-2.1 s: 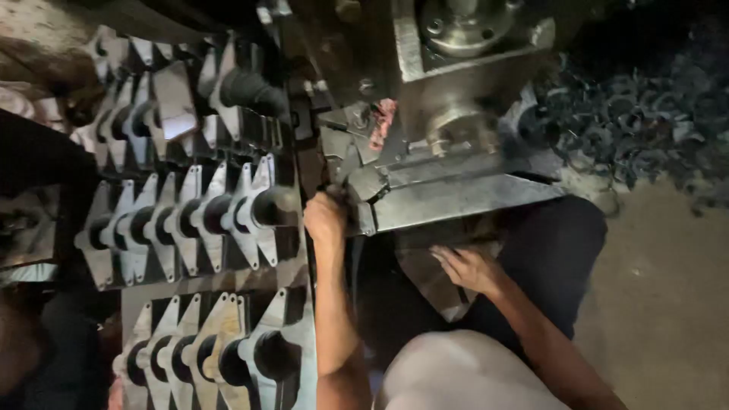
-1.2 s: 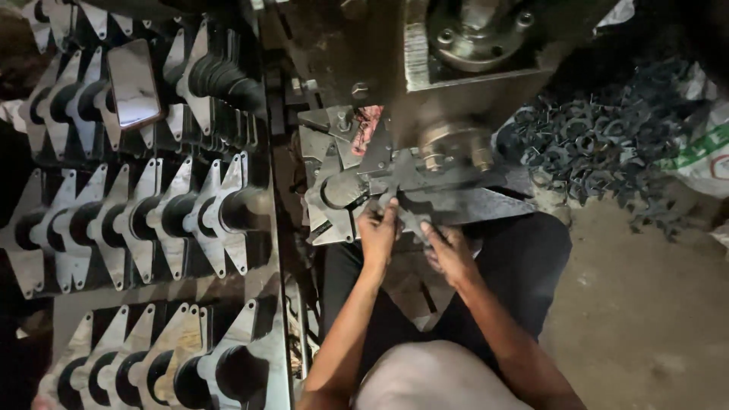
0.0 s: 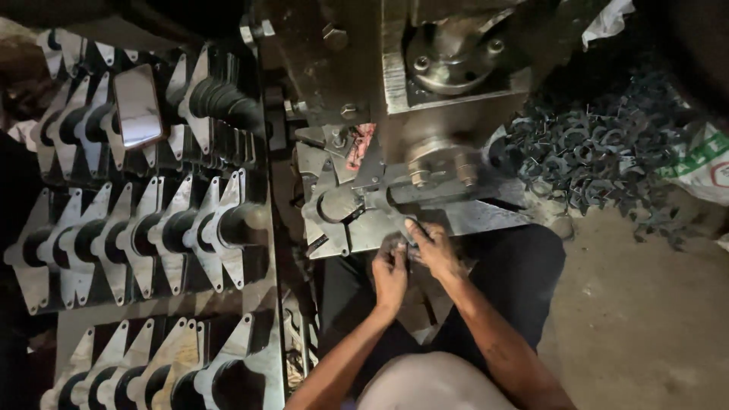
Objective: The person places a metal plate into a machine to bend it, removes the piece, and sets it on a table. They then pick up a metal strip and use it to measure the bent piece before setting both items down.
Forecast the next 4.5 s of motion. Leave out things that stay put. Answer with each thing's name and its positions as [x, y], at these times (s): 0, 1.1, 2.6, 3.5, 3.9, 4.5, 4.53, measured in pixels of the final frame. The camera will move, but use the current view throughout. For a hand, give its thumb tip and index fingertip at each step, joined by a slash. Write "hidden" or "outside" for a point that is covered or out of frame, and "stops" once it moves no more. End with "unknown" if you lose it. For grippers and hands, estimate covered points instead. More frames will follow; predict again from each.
notched metal plate: [385, 204] [420, 191] [399, 204] [438, 184] [423, 173] [430, 193] [429, 193]
left hand: [402, 245]/[405, 243] [408, 218]/[406, 204] [415, 231]/[415, 222] [411, 206]/[425, 184] [404, 197]/[397, 178] [402, 198]/[395, 192] [402, 198]/[395, 191]
right hand: [410, 223]/[407, 229] [465, 213]/[463, 221] [408, 222]/[395, 194] [455, 217]/[468, 197] [451, 215]/[453, 191] [459, 194]/[460, 188] [459, 194]/[460, 187]

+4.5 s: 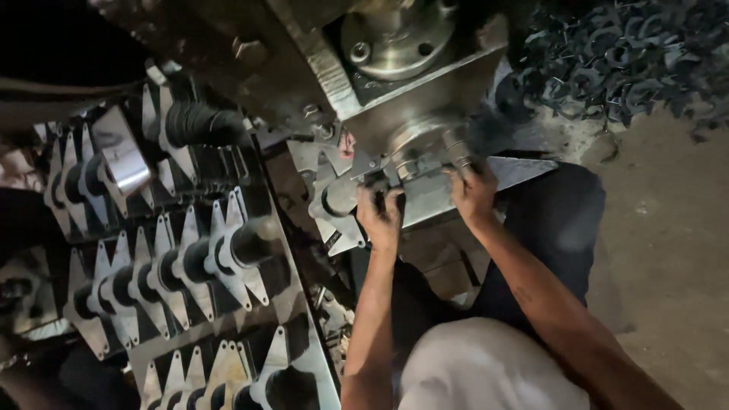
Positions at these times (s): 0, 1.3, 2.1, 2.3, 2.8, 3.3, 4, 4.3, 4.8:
notched metal plate: [419, 178] [337, 201] [318, 220] stops
notched metal plate: hidden hidden [408, 238] [400, 213] [385, 202] [407, 194] [397, 209] [407, 195] [417, 190]
left hand: [391, 191]/[382, 187] [342, 210]/[327, 206] [383, 218]/[379, 225] [388, 212]/[390, 220] [393, 230]/[395, 233] [395, 242]/[382, 233] [385, 200]/[386, 202] [406, 207]/[408, 199] [413, 206]/[415, 201]
right hand: [451, 170]/[451, 162] [433, 172]/[441, 167] [424, 231]/[415, 228] [418, 223]/[416, 231] [415, 207]/[416, 215] [450, 183]/[446, 192] [444, 208]/[437, 209] [431, 202]/[425, 191] [436, 199]/[420, 187]

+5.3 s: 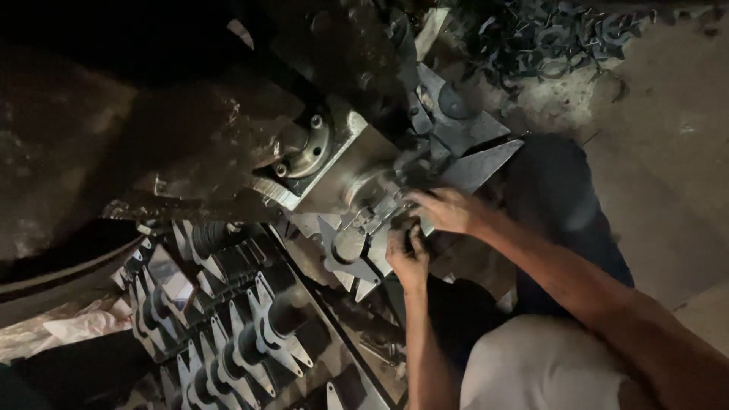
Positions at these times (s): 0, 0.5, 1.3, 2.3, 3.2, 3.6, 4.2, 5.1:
notched metal plate: [407, 212] [423, 190] [412, 206] [411, 205] [356, 260] [342, 267] [336, 272] [336, 272]
notched metal plate: hidden hidden hidden hidden hidden [454, 236] [408, 240] [389, 233]
left hand: [413, 227]/[412, 222] [410, 205]/[404, 182] [392, 225]/[384, 224] [387, 227]/[378, 230] [343, 268]/[347, 271] [351, 272]/[335, 274] [395, 244]/[404, 255] [403, 260]/[407, 257]
right hand: [423, 213]/[407, 199] [441, 192]/[437, 168] [442, 187]/[433, 175] [429, 185]/[429, 171] [467, 207]/[470, 201] [455, 247]/[469, 252] [429, 243]/[432, 249] [420, 232]/[428, 243]

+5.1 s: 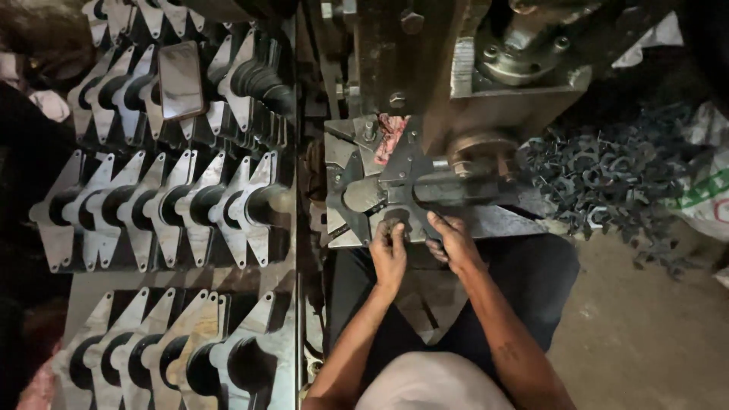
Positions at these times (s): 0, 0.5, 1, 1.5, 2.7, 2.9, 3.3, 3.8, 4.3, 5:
notched metal plate: [404, 196] [437, 217] [428, 191] [426, 197] [470, 177] [472, 166] [442, 169] [442, 193] stops
left hand: [398, 226]/[401, 226] [417, 220]/[412, 203] [402, 191]/[394, 197] [418, 209]/[423, 203] [442, 201]/[445, 191] [459, 186]/[477, 168] [418, 190]/[408, 170] [415, 195]/[410, 188] [409, 196]/[404, 187] [409, 193]/[402, 185]
right hand: [432, 215]/[428, 228] [476, 197]/[449, 204] [466, 206]/[453, 205] [446, 208]/[445, 190] [488, 182]/[524, 152] [469, 195]/[489, 171] [462, 205]/[470, 185] [472, 196]/[476, 181] [473, 192]/[478, 179] [472, 193]/[480, 176]

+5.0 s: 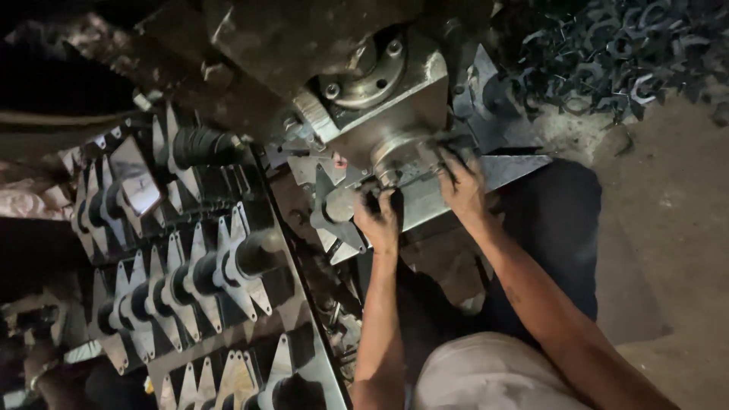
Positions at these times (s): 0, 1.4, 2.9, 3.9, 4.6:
notched metal plate: [412, 182] [306, 210] [296, 216] stops
notched metal plate: hidden [434, 234] [365, 200] [377, 196] [379, 183]
left hand: [383, 193]/[373, 189] [311, 213]/[284, 217] [370, 216]/[366, 216] [353, 194]/[342, 198] [381, 189]/[382, 187]
right hand: [442, 168]/[442, 149] [424, 237]/[426, 228] [393, 209]/[394, 220] [416, 195]/[407, 188] [399, 193]/[383, 173]

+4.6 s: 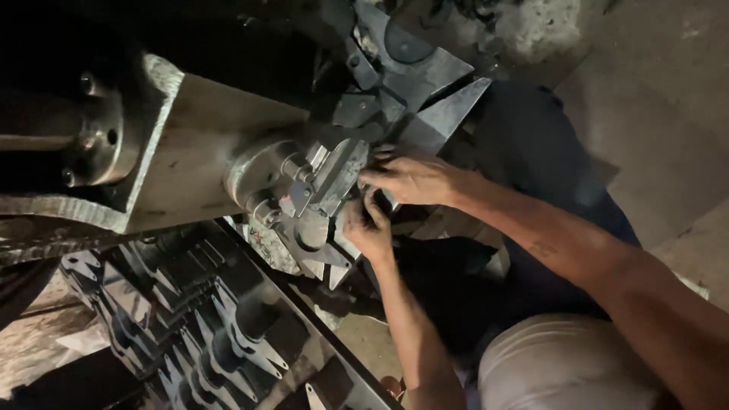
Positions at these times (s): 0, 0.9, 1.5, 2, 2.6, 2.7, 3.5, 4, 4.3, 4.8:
right hand: [390, 186]/[363, 176] [389, 195]/[372, 181] [389, 194]/[366, 184] [392, 189]/[364, 185] [383, 200]/[369, 187] [383, 197]/[367, 185] [385, 183]/[366, 171] [379, 184]/[363, 175] [391, 185]/[377, 174] [380, 183]/[364, 176]

